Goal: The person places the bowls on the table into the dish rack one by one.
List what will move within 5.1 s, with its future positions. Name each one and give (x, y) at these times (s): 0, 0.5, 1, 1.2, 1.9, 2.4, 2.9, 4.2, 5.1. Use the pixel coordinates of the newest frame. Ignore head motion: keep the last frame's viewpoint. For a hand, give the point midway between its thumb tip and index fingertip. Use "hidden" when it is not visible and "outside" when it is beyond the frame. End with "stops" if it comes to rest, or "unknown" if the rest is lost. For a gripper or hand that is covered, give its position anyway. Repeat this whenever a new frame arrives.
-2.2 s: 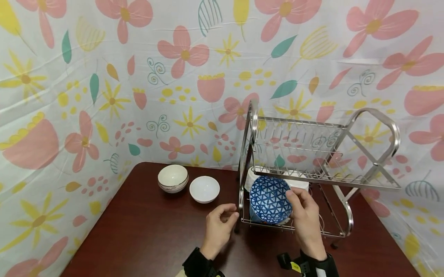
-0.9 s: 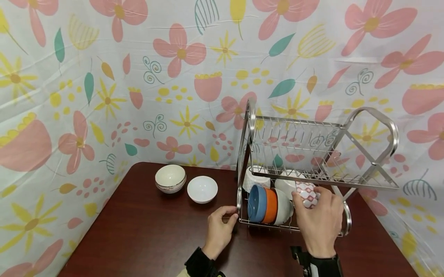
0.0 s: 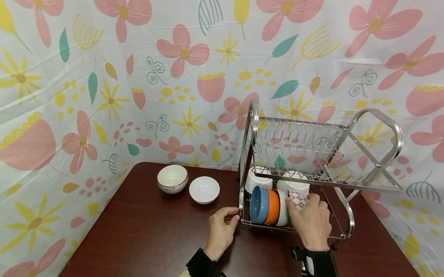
bowl with blue patterned inside and red lattice outside: (298, 202) (299, 202) (304, 203) (307, 203) (307, 203) (302, 203) (296, 202) (299, 204) (299, 212)
right hand: (306, 198) (306, 200) (311, 200) (315, 201) (315, 199) (308, 198) (301, 199) (302, 199) (254, 201)

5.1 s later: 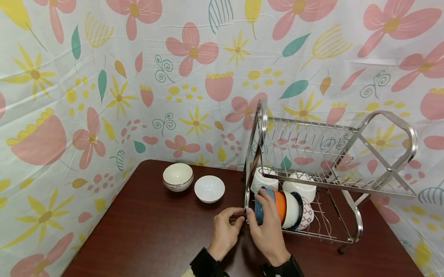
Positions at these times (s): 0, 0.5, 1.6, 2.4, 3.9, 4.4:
plain white bowl: (210, 189) (210, 189) (210, 189) (210, 189) (217, 191) (222, 190)
left hand: (251, 214) (251, 214) (228, 204) (207, 197) (214, 199) (217, 195)
right hand: (260, 202) (253, 203) (252, 205) stops

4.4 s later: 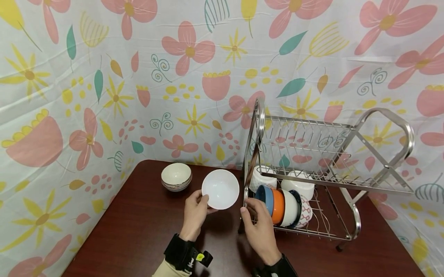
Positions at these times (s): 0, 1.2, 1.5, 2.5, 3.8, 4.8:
plain white bowl: (221, 189) (239, 198) (255, 196) (280, 197) (313, 198) (311, 205)
left hand: (216, 195) (234, 201) (237, 202) (251, 217) stops
right hand: (249, 205) (263, 199) (278, 195) (296, 194) (322, 197) (317, 201)

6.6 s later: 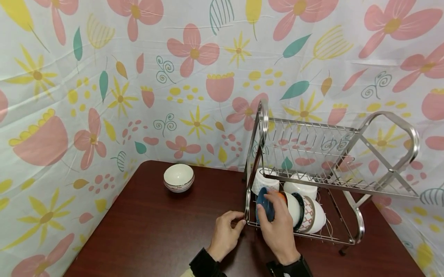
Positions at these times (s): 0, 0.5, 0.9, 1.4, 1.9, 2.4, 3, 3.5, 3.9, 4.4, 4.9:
left hand: (253, 218) (252, 218) (252, 218) (243, 213) (202, 188) (178, 182) (175, 181) (172, 183) (171, 180) stops
right hand: (268, 201) (257, 204) (256, 205) stops

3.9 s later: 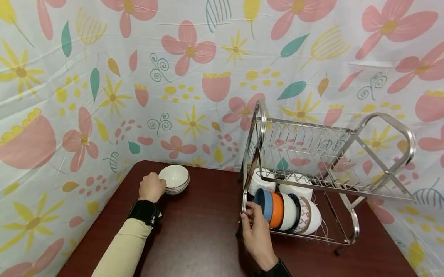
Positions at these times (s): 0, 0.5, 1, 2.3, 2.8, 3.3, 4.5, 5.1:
cream bowl with dark rim and leaf design: (173, 177) (174, 178) (173, 176) (205, 195) (220, 206) (226, 209) (260, 206) (273, 205)
left hand: (165, 181) (164, 180) (164, 180) (195, 193) (209, 201) (214, 203) (241, 214) (251, 218)
right hand: (251, 209) (250, 209) (251, 210) (249, 208) (246, 211) (247, 208) (283, 199) (295, 199)

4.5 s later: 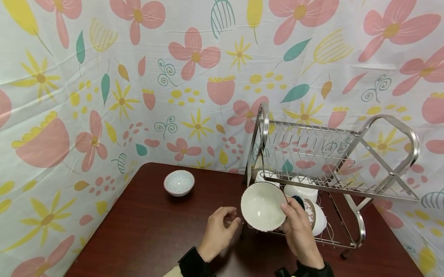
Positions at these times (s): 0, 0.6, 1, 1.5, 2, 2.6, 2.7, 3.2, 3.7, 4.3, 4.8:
cream bowl with dark rim and leaf design: (264, 206) (277, 206) (298, 208) (321, 206) (331, 206) (327, 208) (326, 208) (323, 211) (324, 212) (327, 213) (325, 216)
left hand: (245, 215) (255, 219) stops
right hand: (286, 200) (299, 200) (316, 199) (327, 204) (336, 203) (335, 206) (335, 207) (332, 207) (334, 208) (338, 204) (323, 196)

